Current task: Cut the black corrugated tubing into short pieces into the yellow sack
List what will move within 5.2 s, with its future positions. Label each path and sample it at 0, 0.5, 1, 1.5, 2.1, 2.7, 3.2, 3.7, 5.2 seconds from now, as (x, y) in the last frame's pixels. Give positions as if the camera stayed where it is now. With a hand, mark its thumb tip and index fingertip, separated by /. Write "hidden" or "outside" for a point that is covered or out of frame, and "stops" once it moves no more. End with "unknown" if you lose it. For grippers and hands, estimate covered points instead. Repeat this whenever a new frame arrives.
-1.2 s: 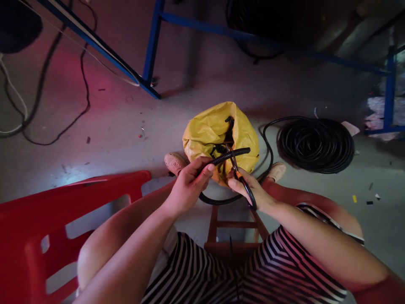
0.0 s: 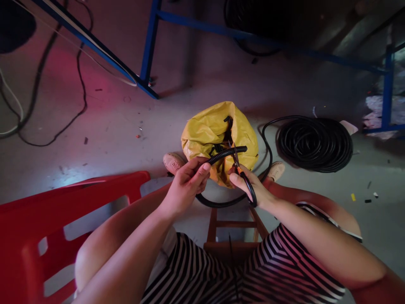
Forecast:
scissors with black handles: (240, 172) (241, 172) (237, 171) (234, 182) (231, 184) (222, 184) (221, 182) (231, 158) (237, 172)
long black corrugated tubing: (220, 155) (220, 155) (215, 156) (214, 166) (211, 171) (203, 174) (201, 175) (184, 165) (222, 163)
left hand: (211, 163)/(211, 167) (213, 163)/(211, 168) (208, 161)/(206, 167) (218, 168)/(217, 167) (217, 173)/(215, 176) (210, 171)/(202, 177) (209, 169)/(201, 176) (196, 159)/(187, 165) unknown
right hand: (230, 174)/(231, 178) (229, 174)/(231, 178) (228, 173)/(236, 185) (220, 184)/(228, 189) (217, 187)/(225, 191) (208, 185)/(222, 193) (207, 185)/(223, 191) (218, 162)/(228, 172) (217, 189)/(230, 183)

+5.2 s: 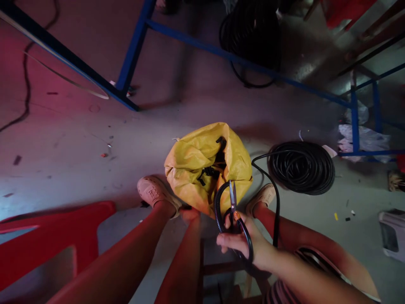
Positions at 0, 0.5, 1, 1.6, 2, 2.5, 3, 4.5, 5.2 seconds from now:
scissors with black handles: (235, 215) (244, 228) (255, 230) (248, 247) (251, 240) (249, 243) (252, 247) (248, 244) (247, 240)
long black corrugated tubing: (218, 203) (222, 213) (233, 214) (235, 207) (233, 215) (234, 227) (233, 225) (233, 225) (227, 219)
right hand: (214, 248)/(227, 229) (221, 269)/(233, 239) (232, 272)/(244, 242) (225, 286)/(243, 261) (231, 259)/(237, 242) (228, 268)/(238, 250) (233, 265)/(241, 251) (231, 264)/(241, 247) (230, 250)/(242, 249)

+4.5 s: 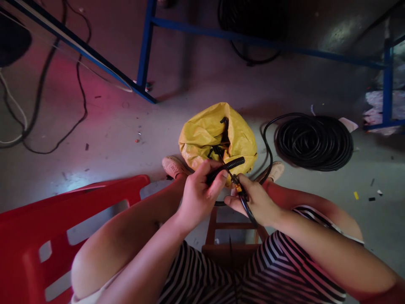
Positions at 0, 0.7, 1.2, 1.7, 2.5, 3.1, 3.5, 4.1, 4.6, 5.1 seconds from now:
scissors with black handles: (239, 191) (238, 188) (228, 184) (224, 182) (223, 181) (222, 181) (223, 180) (240, 150) (231, 178) (234, 184)
long black corrugated tubing: (221, 169) (218, 168) (213, 171) (209, 173) (206, 173) (206, 175) (206, 175) (220, 166) (207, 161) (214, 169)
left hand: (226, 172)/(223, 172) (223, 169)/(221, 173) (219, 171)/(216, 178) (216, 172)/(212, 179) (211, 171)/(207, 176) (209, 173)/(206, 177) (210, 172)/(206, 176) (218, 172)/(217, 180) (203, 166)/(205, 170) (215, 173)/(216, 175)
right hand: (224, 201)/(234, 193) (222, 191)/(235, 196) (212, 188)/(222, 191) (209, 183)/(223, 193) (207, 182)/(221, 190) (207, 184)/(223, 189) (208, 183)/(224, 187) (221, 156)/(229, 158) (218, 189)/(221, 183) (218, 194)/(224, 187)

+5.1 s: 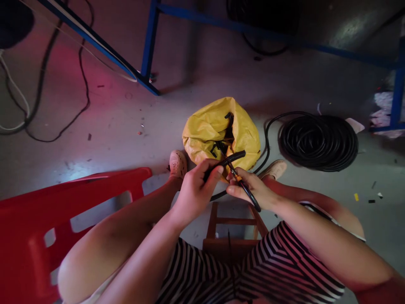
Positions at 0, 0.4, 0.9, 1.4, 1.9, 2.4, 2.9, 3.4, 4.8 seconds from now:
scissors with black handles: (239, 180) (237, 180) (237, 180) (236, 180) (237, 179) (237, 180) (230, 178) (230, 178) (230, 175)
long black corrugated tubing: (220, 164) (218, 164) (217, 164) (217, 164) (217, 164) (218, 167) (213, 166) stops
right hand: (224, 190)/(229, 183) (223, 189)/(228, 183) (222, 189)/(229, 184) (221, 190)/(224, 182) (221, 189)/(224, 182) (222, 183)/(230, 187) (220, 183)/(236, 191) stops

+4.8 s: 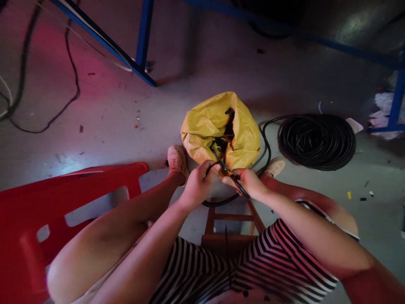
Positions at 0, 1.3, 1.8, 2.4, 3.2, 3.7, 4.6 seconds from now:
scissors with black handles: (230, 173) (238, 175) (237, 178) (238, 177) (233, 175) stops
left hand: (219, 166)/(217, 172) (218, 166)/(217, 163) (221, 167)/(220, 164) (225, 169)/(224, 167) (222, 167)/(222, 169) (221, 165)/(220, 169) (225, 170)/(223, 174)
right hand: (218, 181)/(235, 187) (223, 182)/(228, 179) (222, 187)/(228, 183) (222, 185)/(227, 184) (223, 182)/(236, 189) stops

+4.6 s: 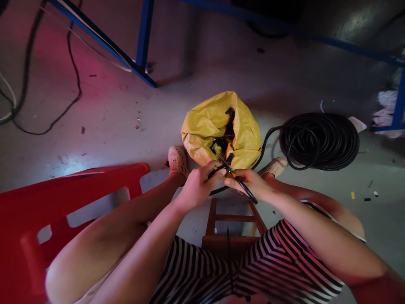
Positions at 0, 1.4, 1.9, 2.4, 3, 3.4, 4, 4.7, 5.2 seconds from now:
scissors with black handles: (235, 177) (243, 171) (239, 177) (240, 177) (241, 177) (241, 180) (238, 177) (246, 162) (251, 167)
long black corrugated tubing: (217, 170) (221, 152) (220, 160) (221, 160) (221, 163) (221, 170) (215, 165) (221, 175) (223, 154)
left hand: (225, 170)/(224, 174) (218, 159)/(215, 164) (224, 163)/(220, 166) (224, 164)/(224, 160) (225, 167)/(228, 161) (228, 174)/(230, 174) (220, 167)/(223, 167) unknown
right hand: (222, 184)/(236, 187) (228, 177)/(237, 176) (224, 185)/(231, 180) (224, 185)/(231, 181) (226, 183)/(230, 182) (225, 189)/(228, 182) (225, 182)/(241, 190) (227, 175)/(235, 174) (237, 168)/(242, 169)

